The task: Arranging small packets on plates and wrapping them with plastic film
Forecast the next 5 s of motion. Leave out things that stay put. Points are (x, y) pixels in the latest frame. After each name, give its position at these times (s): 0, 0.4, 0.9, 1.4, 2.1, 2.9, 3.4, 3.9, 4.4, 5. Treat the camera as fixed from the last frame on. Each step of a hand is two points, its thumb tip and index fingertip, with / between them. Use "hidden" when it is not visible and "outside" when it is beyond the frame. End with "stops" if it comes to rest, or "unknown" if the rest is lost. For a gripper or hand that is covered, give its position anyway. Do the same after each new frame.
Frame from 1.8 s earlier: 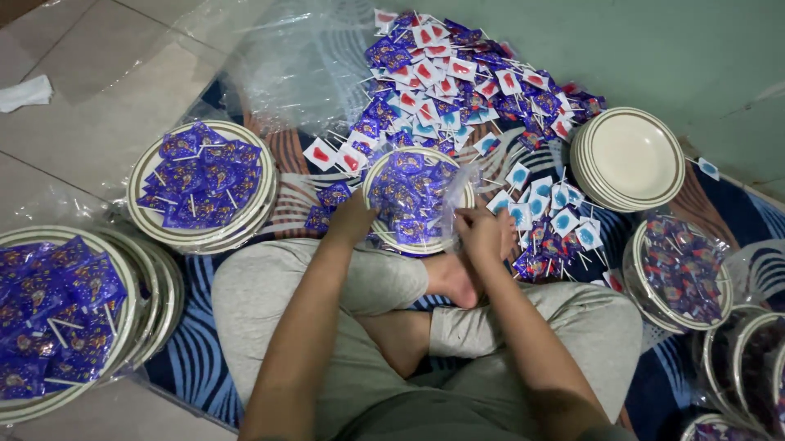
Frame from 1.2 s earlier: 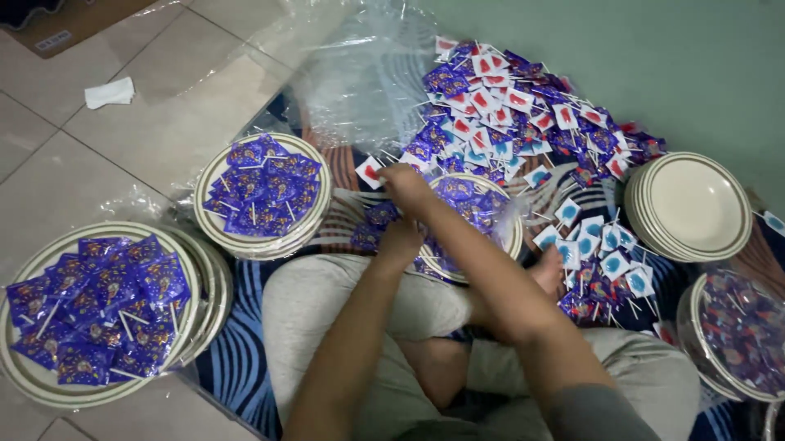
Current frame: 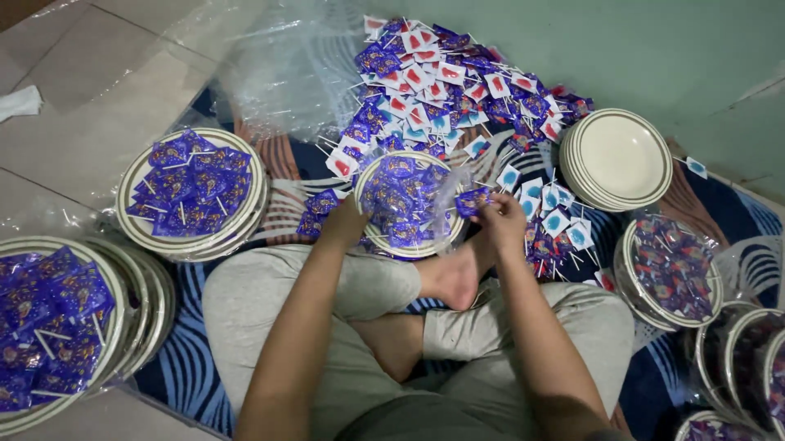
purple and white lollipop packet: (323, 202) (323, 202) (323, 202) (325, 203) (457, 142) (463, 197) hidden hidden hidden hidden
purple and white lollipop packet: (342, 164) (342, 164) (342, 164) (342, 164) (342, 164) (342, 164) (342, 164) (342, 164) (394, 155) (478, 140)
right hand: (482, 202)/(491, 197) (455, 207)/(462, 204) (471, 197)/(468, 193) (335, 190)/(322, 183) (446, 145)/(454, 135) (469, 197)/(476, 194) (462, 195)/(466, 191) (371, 169)/(356, 160) (338, 176)/(339, 174) (478, 144)/(481, 139)

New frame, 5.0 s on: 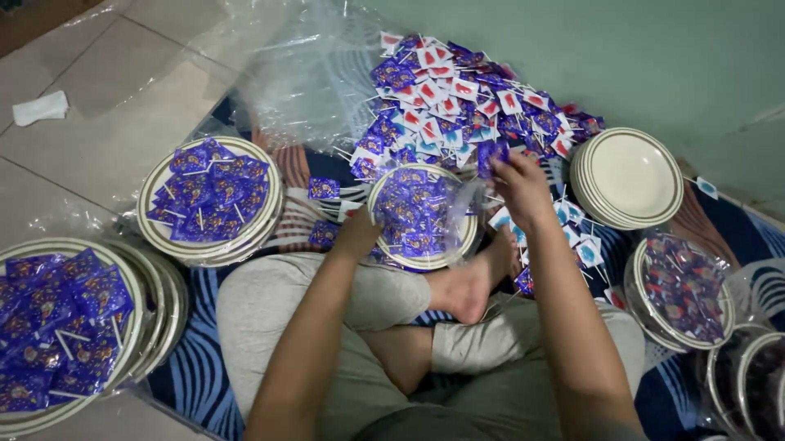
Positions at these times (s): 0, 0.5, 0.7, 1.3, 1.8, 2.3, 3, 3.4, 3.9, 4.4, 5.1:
purple and white lollipop packet: (492, 157) (473, 226) (464, 221) hidden hidden hidden hidden hidden hidden hidden hidden
purple and white lollipop packet: (324, 189) (324, 189) (324, 189) (324, 189) (318, 189) (490, 181) hidden hidden hidden hidden hidden
right hand: (492, 161)/(495, 156) (472, 225)/(476, 212) (465, 221)/(465, 209) (454, 187)/(448, 179) (325, 186)/(312, 170) (497, 171)/(500, 162) (467, 234)/(470, 233) (465, 231)/(468, 226) (347, 204)/(349, 201) (342, 202)/(348, 201) (421, 189)/(421, 174)

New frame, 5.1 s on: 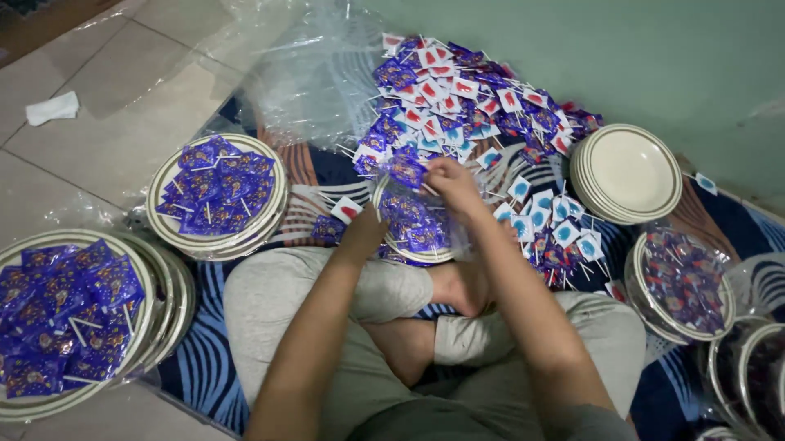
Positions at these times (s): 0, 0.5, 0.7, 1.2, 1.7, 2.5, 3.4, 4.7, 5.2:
cream plate of purple lollipop packets: (422, 213) (426, 212) (427, 213) (426, 212) (429, 212) (439, 218) stops
clear plastic wrapping bag: (439, 219) (447, 213) (446, 214) (446, 210) (447, 211) (441, 213) (438, 233) (437, 246) (439, 250)
purple and white lollipop packet: (408, 170) (536, 203) (533, 200) (472, 203) hidden hidden hidden hidden hidden
left hand: (390, 219)/(378, 214) (394, 218)/(383, 202) (392, 224)/(380, 206) (392, 223)/(378, 207) (392, 223)/(379, 207) (450, 261)/(438, 252) (406, 267)/(404, 257) (397, 298)/(392, 285) (393, 308)/(393, 303)
right hand: (425, 181)/(425, 167) (526, 219)/(533, 192) (525, 214)/(533, 201) (473, 215)/(485, 203) (455, 218)/(455, 211) (482, 195)/(484, 194) (500, 262)/(506, 263) (506, 287)/(507, 285) (504, 300)/(511, 296)

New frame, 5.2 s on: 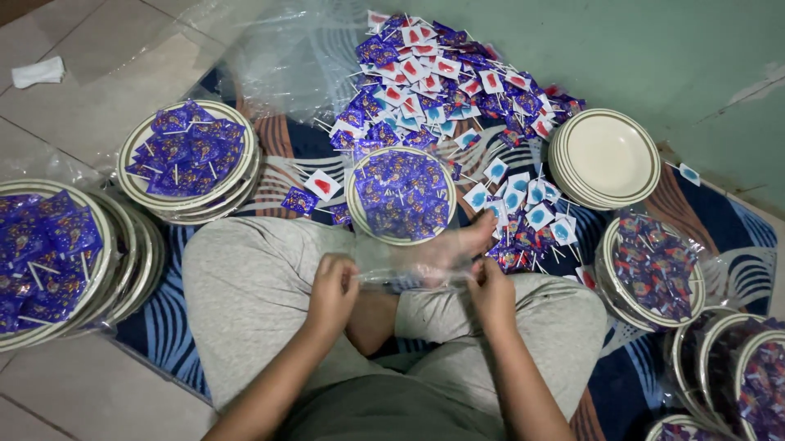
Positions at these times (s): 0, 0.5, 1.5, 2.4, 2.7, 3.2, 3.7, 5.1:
cream plate of purple lollipop packets: (401, 196) (403, 196) (506, 130) (508, 129) (492, 130) (440, 150) (393, 136) (137, 144)
clear plastic wrapping bag: (405, 224) (405, 225) (463, 149) (463, 153) (465, 154) (443, 177) (404, 153) (131, 143)
left hand: (354, 278)/(354, 272) (349, 297)/(361, 278) (368, 243)/(365, 221) (364, 232)/(354, 211) (407, 150)/(392, 117) (374, 134)/(403, 143) (337, 142)/(350, 133) (112, 186)/(106, 187)
right hand: (468, 277)/(475, 274) (464, 187)/(464, 194) (534, 171)/(539, 171) (535, 169)/(539, 172) (527, 166)/(530, 171) (488, 164)/(492, 162) (493, 162)/(488, 167) (213, 147)/(215, 115)

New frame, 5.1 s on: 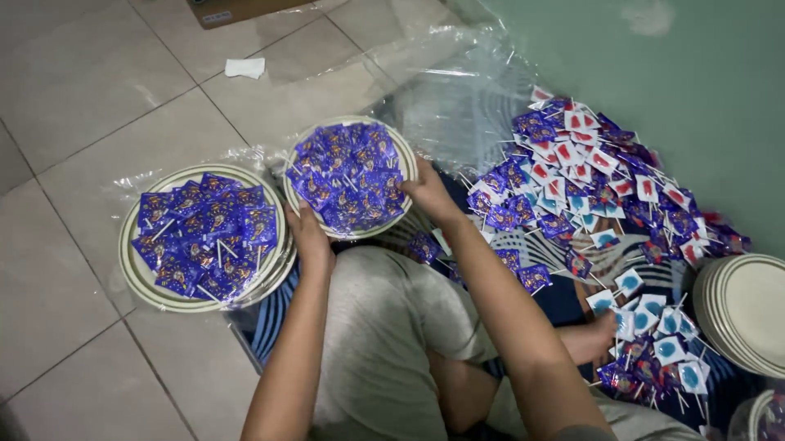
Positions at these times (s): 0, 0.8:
left hand: (302, 196)/(292, 192) (456, 231)/(433, 194)
right hand: (391, 187)/(398, 157) (448, 181)/(452, 168)

